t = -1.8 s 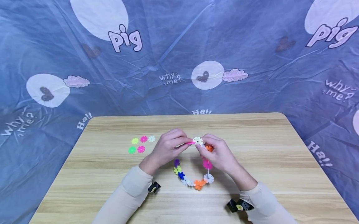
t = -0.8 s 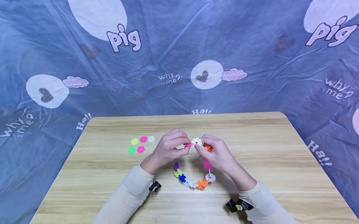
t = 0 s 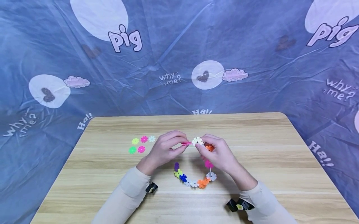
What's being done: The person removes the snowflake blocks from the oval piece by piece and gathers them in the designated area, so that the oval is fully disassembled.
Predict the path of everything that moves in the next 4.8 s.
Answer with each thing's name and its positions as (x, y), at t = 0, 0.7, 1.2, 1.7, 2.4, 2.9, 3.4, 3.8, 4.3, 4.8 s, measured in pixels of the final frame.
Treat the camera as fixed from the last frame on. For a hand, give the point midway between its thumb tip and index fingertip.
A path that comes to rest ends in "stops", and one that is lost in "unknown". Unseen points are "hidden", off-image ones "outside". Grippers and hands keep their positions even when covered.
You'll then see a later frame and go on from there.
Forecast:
pink snowflake block: (186, 144) (178, 140) (171, 141) (164, 142) (154, 143) (151, 147) stops
left hand: (192, 146) (183, 144) (176, 143) (167, 142) (156, 143) (153, 148) (151, 148) (151, 147) (158, 142) (169, 141)

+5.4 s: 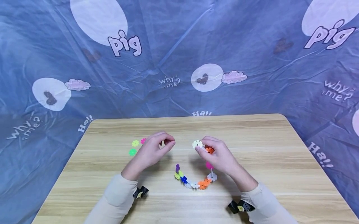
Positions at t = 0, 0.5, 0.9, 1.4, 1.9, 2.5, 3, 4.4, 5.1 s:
multicolored chain of snowflake blocks: (211, 177) (212, 178) (211, 178) (210, 178) (212, 172) stops
white snowflake block: (197, 145) (196, 145) (195, 147) (194, 146) (190, 143) (187, 144) (186, 144) (184, 145) (183, 144)
left hand: (178, 144) (188, 146) (194, 147) (193, 147) (189, 145) (193, 147) (192, 148) (190, 148) (188, 146)

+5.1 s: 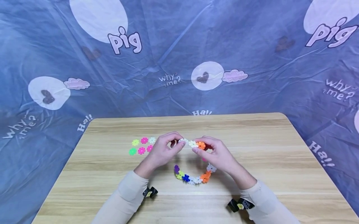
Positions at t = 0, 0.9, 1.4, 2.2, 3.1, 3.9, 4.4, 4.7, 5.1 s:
white snowflake block: (183, 142) (175, 136) (167, 135) (162, 140) (161, 140) stops
left hand: (188, 145) (177, 136) (169, 134) (164, 139) (162, 138) (166, 137) (171, 139) (173, 140) (178, 144)

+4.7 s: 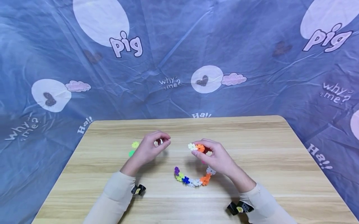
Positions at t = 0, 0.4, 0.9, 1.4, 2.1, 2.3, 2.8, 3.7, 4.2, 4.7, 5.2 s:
white snowflake block: (192, 147) (192, 146) (191, 147) (190, 147) (189, 148) (189, 148) (187, 148) (186, 150) (185, 150) (185, 149) (181, 146)
left hand: (173, 142) (178, 145) (185, 148) (190, 150) (190, 150) (189, 150) (192, 150) (191, 152) (190, 151) (189, 151) (185, 149)

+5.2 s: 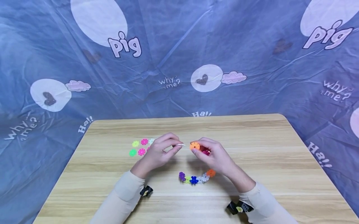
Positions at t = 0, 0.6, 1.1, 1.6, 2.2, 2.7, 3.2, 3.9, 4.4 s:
white snowflake block: (181, 144) (176, 143) (171, 140) (163, 141) (161, 143) (159, 147) stops
left hand: (185, 148) (179, 145) (171, 141) (165, 140) (162, 144) (161, 146) (161, 147) (159, 146) (159, 141)

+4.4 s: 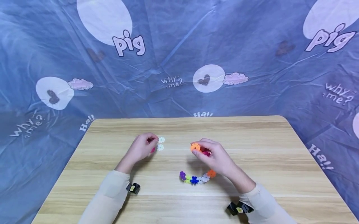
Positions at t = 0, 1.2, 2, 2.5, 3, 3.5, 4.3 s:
left hand: (160, 141) (172, 143) (188, 149) (194, 150) (194, 150) (193, 149) (195, 152)

